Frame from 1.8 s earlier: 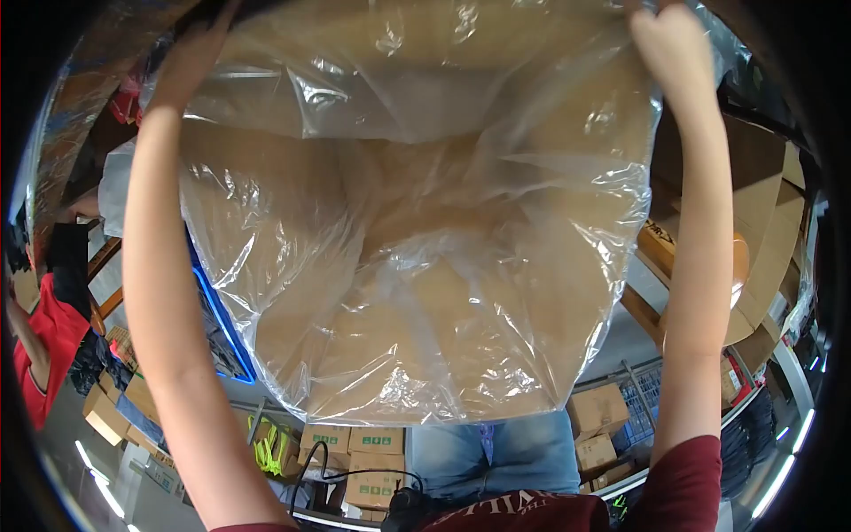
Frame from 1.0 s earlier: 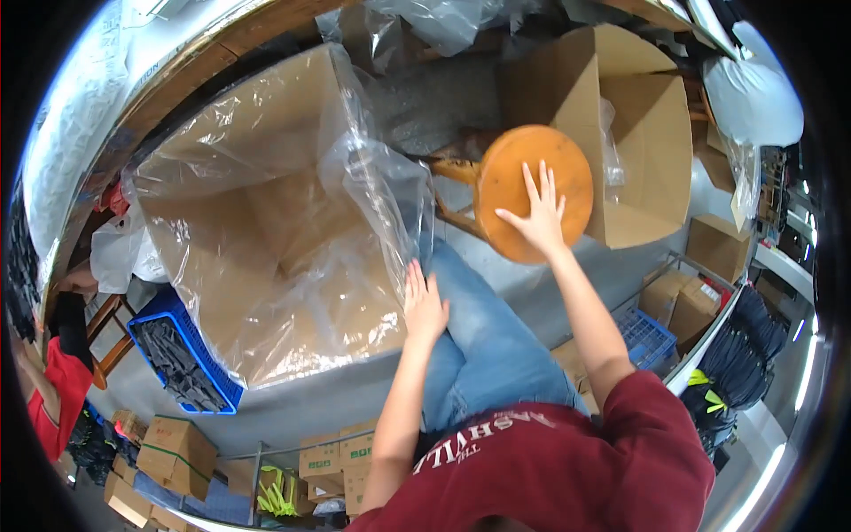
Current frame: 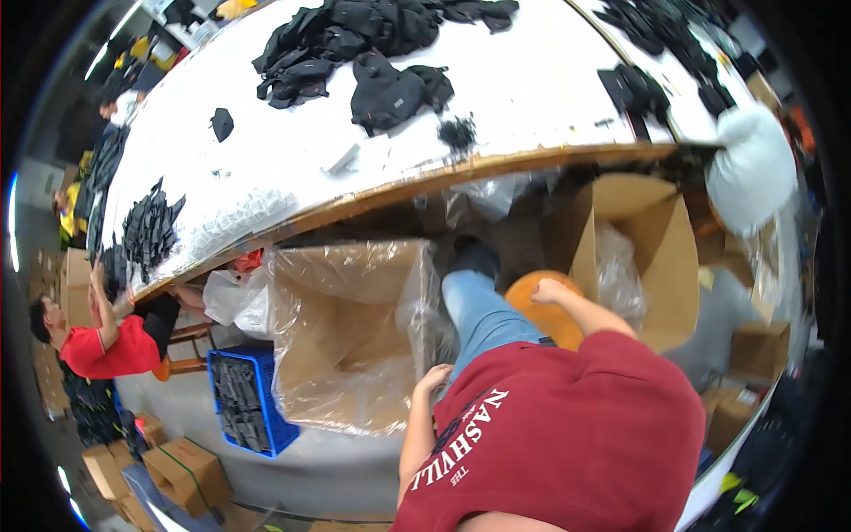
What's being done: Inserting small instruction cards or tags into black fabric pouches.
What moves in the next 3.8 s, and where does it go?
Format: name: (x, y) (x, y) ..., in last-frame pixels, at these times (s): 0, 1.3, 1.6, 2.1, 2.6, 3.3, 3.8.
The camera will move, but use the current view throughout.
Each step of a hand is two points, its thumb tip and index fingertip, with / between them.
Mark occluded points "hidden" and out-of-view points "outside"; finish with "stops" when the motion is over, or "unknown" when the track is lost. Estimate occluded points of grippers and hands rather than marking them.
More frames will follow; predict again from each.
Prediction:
black fabric zip pouch: (396, 101) (396, 101) (396, 101) (396, 101) (396, 101) (396, 101) (385, 129)
black and white card tag: hidden hidden (329, 176) (350, 78) (389, 78) (465, 92) (454, 79)
thin black tag string: hidden (489, 60) (485, 47) (386, 68) (402, 67) (452, 80) (462, 78)
left hand: (453, 366)/(456, 369) (320, 170)/(296, 175) (317, 168)/(290, 168) (367, 75)/(355, 72) (395, 78)/(391, 76) (445, 82)/(447, 86) (339, 143)/(340, 134)
right hand: (538, 295)/(531, 278) (491, 57)/(491, 60) (485, 46)/(484, 48) (389, 69)/(391, 67) (406, 71)/(410, 70) (457, 78)/(459, 85) (464, 76)/(465, 84)

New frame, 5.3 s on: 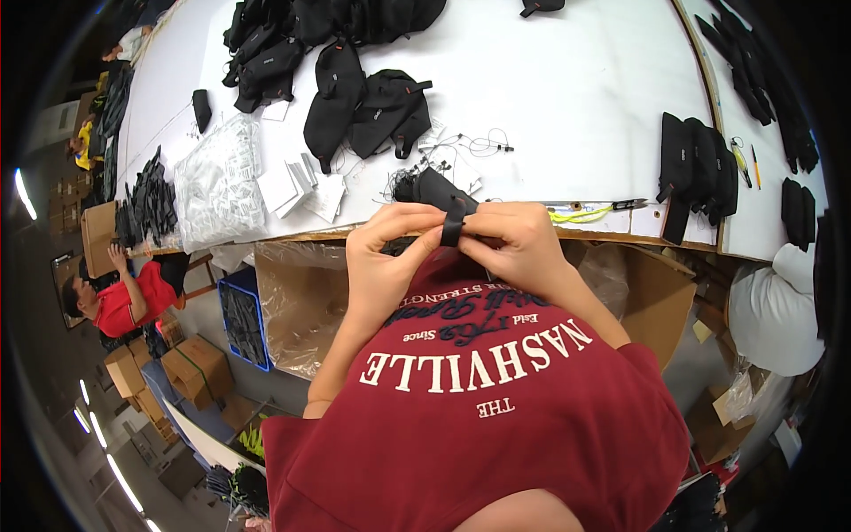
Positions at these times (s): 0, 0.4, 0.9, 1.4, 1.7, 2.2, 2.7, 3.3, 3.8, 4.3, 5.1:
black fabric zip pouch: (432, 199) (473, 202) (512, 226) (498, 236) (477, 266) (457, 217) (439, 220) (430, 236) (429, 235) (491, 266) (476, 228)
black and white card tag: hidden (528, 237) (551, 243) (606, 291) (645, 330) (580, 212) (499, 160) (499, 160) (499, 160) (563, 197) (634, 250)
thin black tag string: hidden (489, 229) (530, 261) (551, 282) (567, 297) (520, 203) hidden hidden hidden hidden hidden
left hand: (439, 234)/(438, 221) (441, 244)/(442, 238) (519, 260)/(517, 255) (514, 279)/(516, 236) (470, 261)/(510, 256) (438, 228)/(441, 201) (430, 215)/(436, 215) (421, 224)/(430, 232) (424, 221)/(432, 231) (458, 276)/(478, 262) (452, 237)/(439, 225)
right hand: (459, 240)/(458, 231) (538, 232)/(543, 225) (539, 260)/(546, 239) (517, 320)/(521, 300) (569, 299)/(569, 270) (667, 189)/(659, 188) (663, 202)/(689, 211) (655, 217)/(683, 225) (655, 211)/(689, 219) (565, 287)/(541, 240) (624, 252)/(639, 246)

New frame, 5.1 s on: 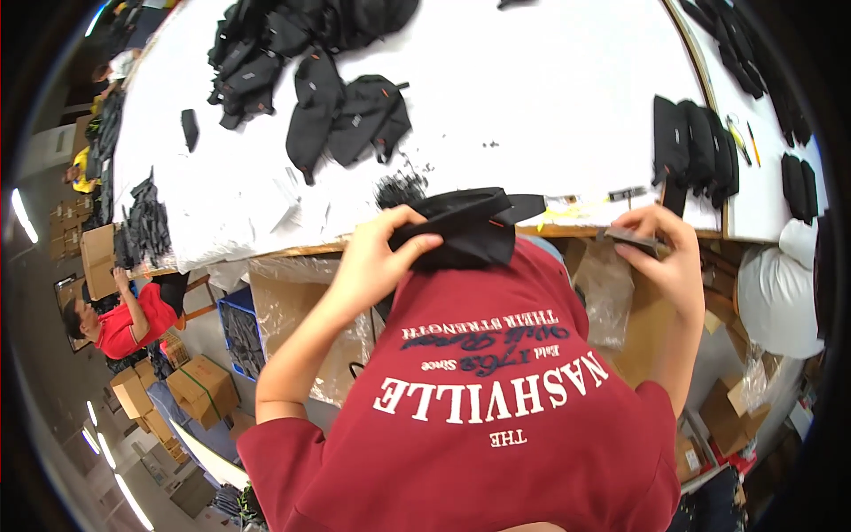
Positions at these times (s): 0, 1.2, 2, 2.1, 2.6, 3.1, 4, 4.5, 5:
black fabric zip pouch: (459, 229) (488, 228) (485, 227) (486, 228) (483, 207) (509, 196) (509, 169) (460, 172) (481, 201)
black and white card tag: (634, 241) (602, 133) (585, 137) (580, 134) (572, 133) hidden hidden hidden hidden
left hand: (433, 240)/(420, 229) (462, 249)/(458, 235) (467, 247)/(459, 236) (468, 248)/(460, 237) (464, 221)/(459, 211) (490, 219)/(494, 207) (466, 133)/(465, 123) (414, 132)/(424, 119) (487, 116)/(501, 109)
right hand: (623, 244)/(639, 236) (616, 128)/(602, 140) (598, 130)/(583, 147) (595, 128)/(581, 143) (578, 131)/(576, 149) (522, 222)/(533, 217) (539, 201)/(543, 192) (508, 205)/(522, 205) (548, 130)/(544, 92)

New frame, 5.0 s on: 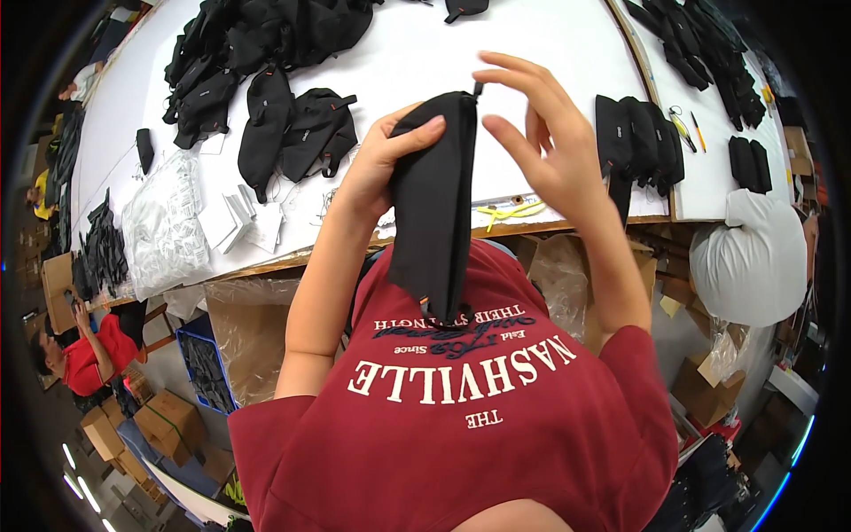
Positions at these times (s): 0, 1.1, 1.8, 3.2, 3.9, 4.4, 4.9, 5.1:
black fabric zip pouch: (432, 202) (420, 229) (398, 169) (520, 97) stops
left hand: (435, 120)/(447, 114) (451, 152)/(465, 150) (375, 86)/(394, 88) (347, 188)/(346, 185) (390, 184)/(381, 184) (399, 196)/(391, 194) (408, 197)/(402, 193) (407, 192)/(400, 188)
right hand: (493, 127)/(489, 93) (495, 154)/(501, 145) (447, 254)/(450, 243) (521, 146)/(526, 125) (474, 185)/(469, 178) (456, 184)/(449, 180) (450, 189)/(444, 183) (438, 186)/(433, 181)

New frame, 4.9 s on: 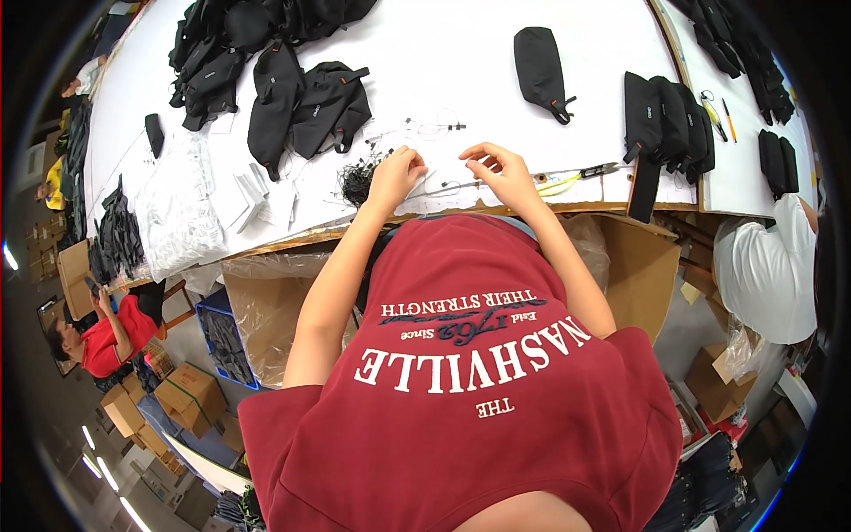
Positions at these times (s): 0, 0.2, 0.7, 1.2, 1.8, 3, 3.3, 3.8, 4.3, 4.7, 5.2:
black fabric zip pouch: (270, 132) (270, 132) (270, 132) (270, 132) (270, 132) (270, 132) (270, 132) (283, 126) (283, 139) (268, 142) (237, 144)
black and white card tag: hidden hidden hidden (260, 196) (251, 193) (272, 217) (275, 183) (305, 168) (290, 179) (279, 187) (264, 158)
thin black tag string: hidden (441, 163) (422, 182) (463, 149) (296, 178) (278, 183) (276, 171) (303, 171) (291, 172) (280, 173) (268, 171)
left hand: (425, 172)/(419, 167) (424, 166)/(417, 162) (282, 172)/(275, 174) (261, 187)/(228, 196) (253, 198)/(239, 178) (273, 185)/(281, 186) (281, 167)/(282, 167) (293, 172)/(291, 175) (298, 188)/(303, 180) (266, 179)/(266, 175) (261, 174)/(261, 179)
right hand: (468, 165)/(462, 159) (456, 162)/(450, 156) (424, 182)/(435, 175) (461, 153)/(462, 154) (303, 179)/(309, 175) (274, 187)/(280, 182) (278, 179)/(285, 185) (303, 173)/(310, 177) (304, 183)/(311, 179) (300, 177)/(305, 173) (272, 158)/(277, 153)

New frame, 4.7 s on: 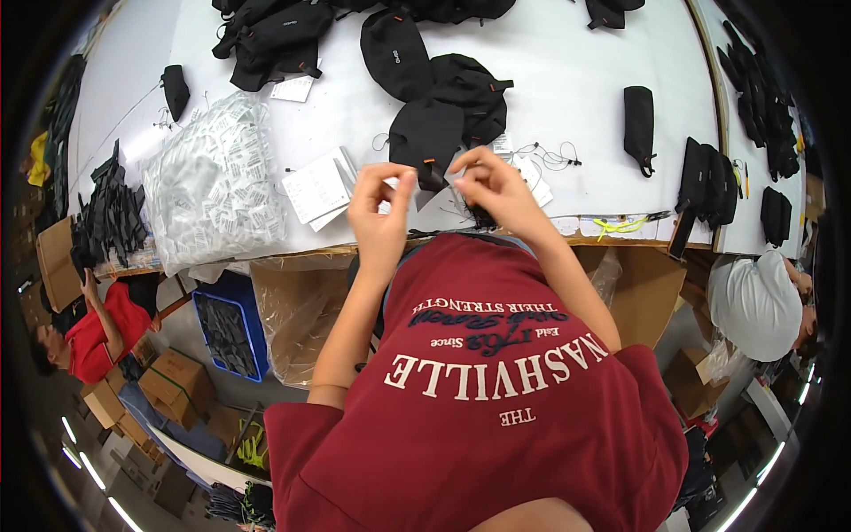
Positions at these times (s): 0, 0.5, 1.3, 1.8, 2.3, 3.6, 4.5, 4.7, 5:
black fabric zip pouch: (425, 138) (425, 138) (426, 136) (410, 255) (478, 287) (520, 312) (492, 311) (503, 297) (518, 282)
black and white card tag: (428, 196) (463, 169) hidden hidden (540, 306) hidden (582, 228) (630, 198) (614, 152)
thin black tag string: (432, 178) (467, 188) hidden hidden hidden hidden hidden hidden hidden
left hand: (416, 183)/(414, 177) (456, 188)/(449, 193) (467, 208)/(456, 193) (539, 291)/(535, 284) (500, 294)/(528, 281) (488, 316)/(504, 310) (465, 344)/(474, 315) (483, 329)/(491, 304) (506, 302)/(505, 285)
right hand: (458, 190)/(459, 185) (483, 175)/(483, 170) (470, 200)/(474, 192) (468, 209)/(454, 214) (485, 258)/(457, 235) (561, 326)/(554, 315) (584, 235)/(569, 220) (637, 220)/(624, 196) (621, 145)/(599, 155)

